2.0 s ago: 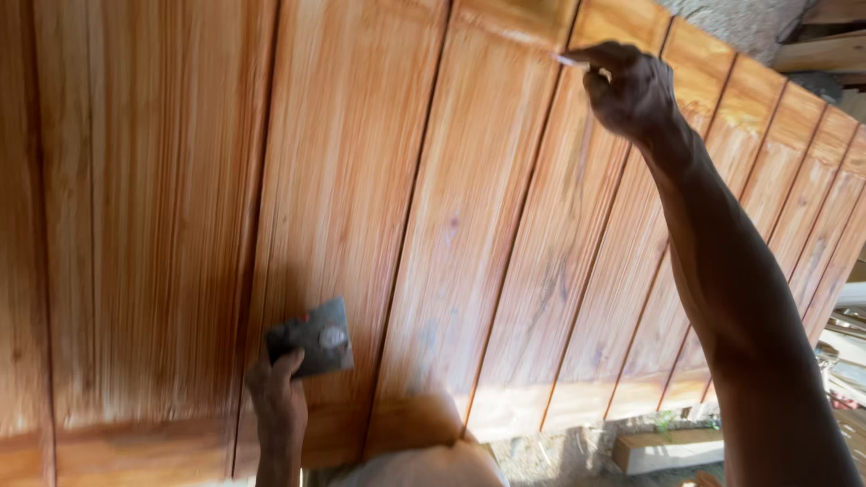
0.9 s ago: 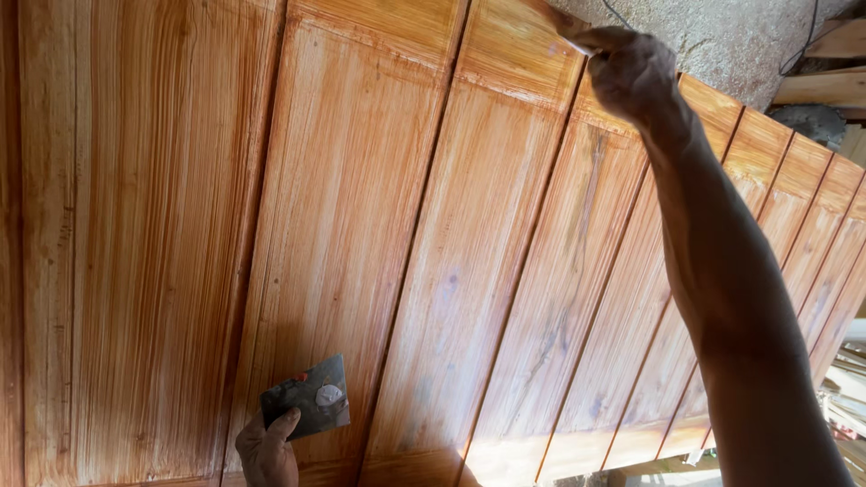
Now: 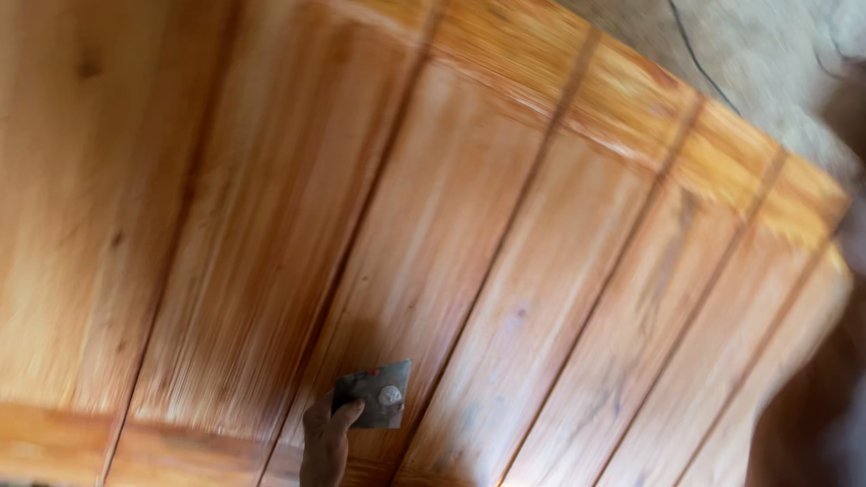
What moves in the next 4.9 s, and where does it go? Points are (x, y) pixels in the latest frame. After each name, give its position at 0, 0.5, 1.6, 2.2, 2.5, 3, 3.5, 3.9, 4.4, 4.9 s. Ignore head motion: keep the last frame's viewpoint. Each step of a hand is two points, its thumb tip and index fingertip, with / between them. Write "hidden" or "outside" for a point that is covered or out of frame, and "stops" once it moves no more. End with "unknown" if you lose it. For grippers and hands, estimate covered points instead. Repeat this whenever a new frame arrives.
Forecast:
square metal plate with putty blobs: (372, 395) (367, 418) outside outside outside outside outside outside outside outside
small metal scraper blade: (627, 276) (571, 470) outside outside outside outside outside outside outside outside
left hand: (355, 405)/(366, 385) (348, 420)/(359, 411) outside outside outside outside outside outside outside outside
right hand: (666, 125)/(639, 103) (564, 482)/(562, 454) outside outside outside outside outside outside outside outside

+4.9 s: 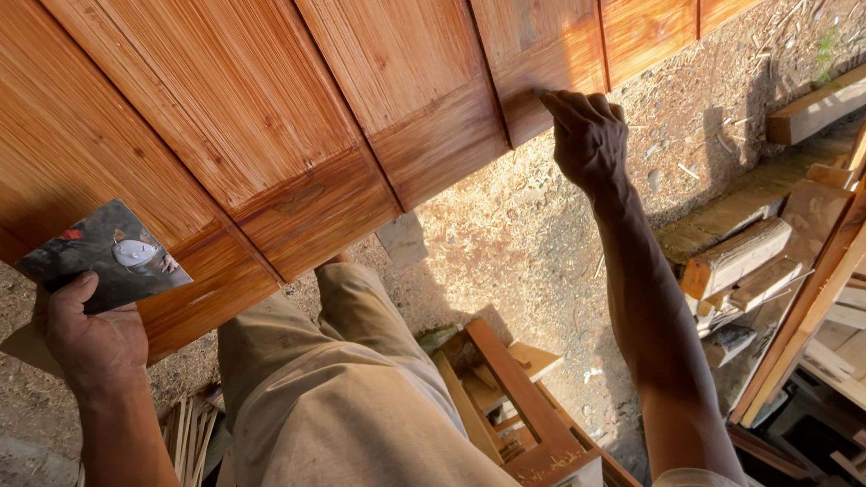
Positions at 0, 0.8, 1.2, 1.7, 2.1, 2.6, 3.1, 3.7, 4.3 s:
square metal plate with putty blobs: (106, 258) (105, 253) (94, 246) (13, 323) outside outside outside outside outside
small metal scraper blade: (547, 95) (526, 178) (391, 241) (308, 253) (300, 256) (228, 352) (164, 395) (226, 326) (337, 247)
left hand: (93, 285)/(65, 236) (81, 271)/(56, 219) (71, 275)/(69, 248) outside outside outside outside outside outside
right hand: (554, 103)/(540, 94) (543, 182)/(531, 167) (416, 251)/(401, 247) (303, 270)/(281, 256) (293, 269)/(269, 265) (230, 357)/(206, 353) (155, 413)/(145, 402) (252, 338)/(211, 323) (362, 262)/(332, 235)

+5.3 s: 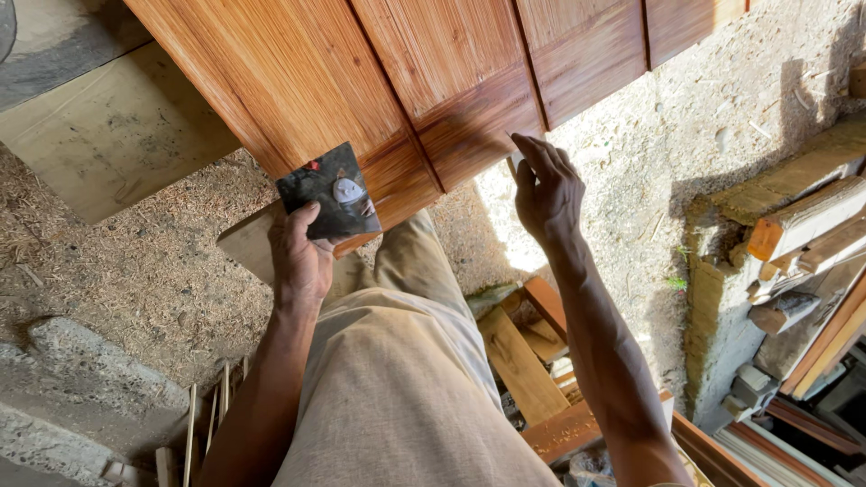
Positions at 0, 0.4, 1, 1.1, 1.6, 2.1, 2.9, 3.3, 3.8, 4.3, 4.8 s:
square metal plate with putty blobs: (330, 193) (328, 174) (317, 163) (319, 169) (332, 202) (410, 146) (389, 98) (247, 66) (242, 74) (244, 79) (236, 72)
small metal scraper blade: (516, 161) (549, 105) (547, 98) (553, 96) (533, 85) (490, 156) (473, 95) (459, 37) (465, 22) outside outside
left hand: (315, 209)/(314, 184) (316, 185)/(318, 166) (306, 172)/(300, 144) (306, 181)/(296, 149) (320, 222)/(311, 193) (404, 165)/(392, 141) (379, 123)/(376, 103) (237, 86)/(238, 77) (234, 97)/(232, 83) (231, 98)/(226, 79) (224, 90)/(214, 62)
right hand: (528, 159)/(515, 141) (546, 126)/(523, 103) (547, 115)/(522, 111) (553, 111)/(525, 105) (555, 95)/(528, 82) (507, 173)/(509, 148) (476, 127)/(442, 121) (488, 27)/(449, 34) (472, 46)/(441, 43) outside outside

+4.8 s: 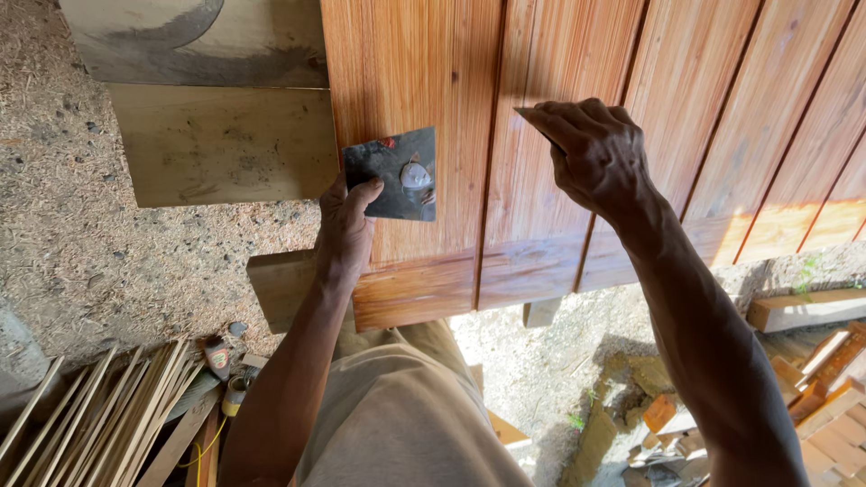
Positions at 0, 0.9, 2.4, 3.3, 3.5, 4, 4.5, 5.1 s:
square metal plate with putty blobs: (392, 174) (392, 173) (356, 374) hidden hidden hidden hidden hidden
small metal scraper blade: (533, 118) (522, 121) (464, 456) outside hidden hidden hidden outside
left hand: (374, 183)/(378, 158) (374, 181)/(377, 153) (333, 399)/(338, 348) unknown
right hand: (553, 119)/(525, 109) (551, 134)/(521, 117) (480, 466)/(502, 461) outside unknown

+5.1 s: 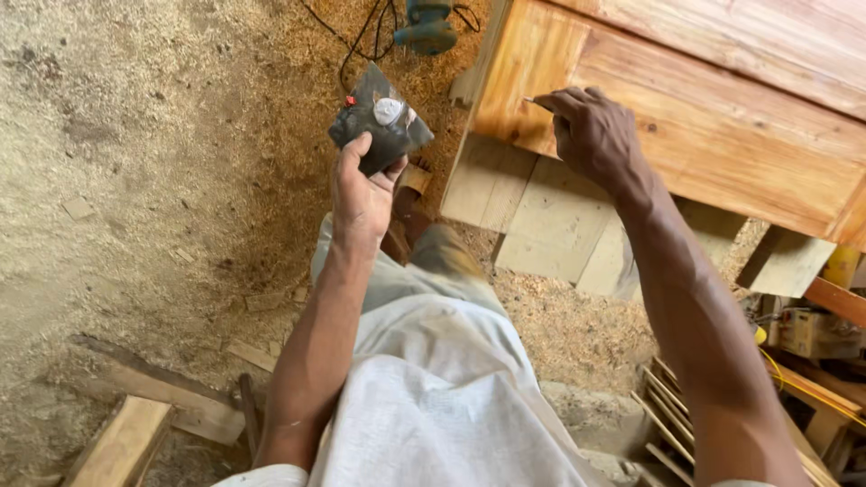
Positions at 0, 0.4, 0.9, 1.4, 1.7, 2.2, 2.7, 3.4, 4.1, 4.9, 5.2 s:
square metal plate with putty blobs: (379, 120) (359, 58) (340, 92) (330, 128) (325, 131) (310, 121) (310, 143) (334, 141) (334, 153) (237, 134) (313, 102)
small metal scraper blade: (540, 103) (510, 55) (502, 52) (489, 101) (502, 94) (479, 97) hidden hidden (532, 68) (459, 125) (438, 105)
left hand: (361, 135)/(370, 121) (340, 68)/(351, 58) (323, 102)/(333, 93) (316, 136)/(324, 128) (310, 141)/(317, 133) (292, 132)/(303, 121) (293, 159)/(298, 144) (317, 155)/(327, 142) (318, 157)/(328, 146) (215, 139)/(233, 128) (292, 115)/(320, 108)
right hand: (560, 106)/(539, 101) (526, 62)/(505, 55) (539, 31)/(518, 38) (484, 118)/(461, 107) (495, 120)/(476, 102) (499, 104)/(479, 103) (564, 81)/(526, 90) (590, 75)/(562, 90) (547, 66)/(533, 73) (462, 136)/(447, 139) (445, 123)/(449, 86)

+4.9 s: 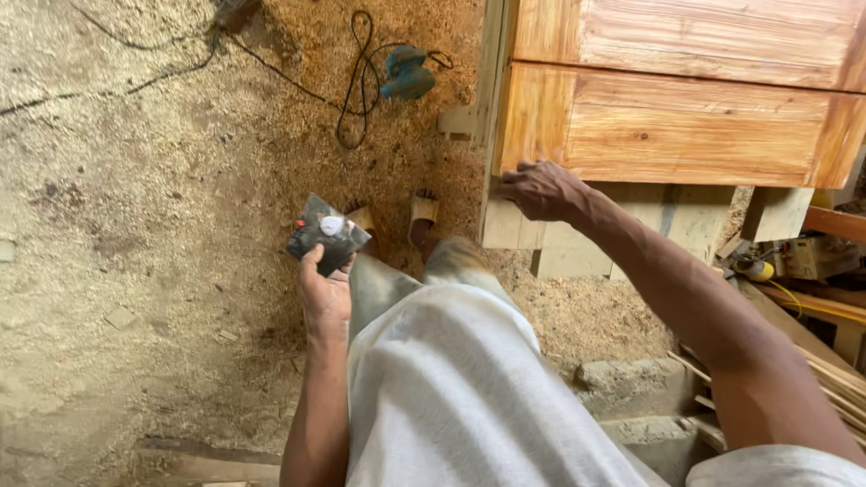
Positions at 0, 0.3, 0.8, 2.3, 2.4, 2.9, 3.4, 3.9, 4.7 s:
square metal plate with putty blobs: (326, 234) (397, 200) (470, 85) outside outside outside outside outside (534, 3)
small metal scraper blade: (499, 183) (507, 187) (524, 100) outside outside outside outside outside (726, 48)
left hand: (314, 243)/(319, 228) (387, 216)/(399, 202) (455, 130)/(461, 108) outside outside outside outside outside outside
right hand: (506, 192)/(491, 195) (513, 198)/(514, 173) (526, 132)/(525, 110) outside outside outside outside (585, 3)/outside (736, 63)/(726, 51)

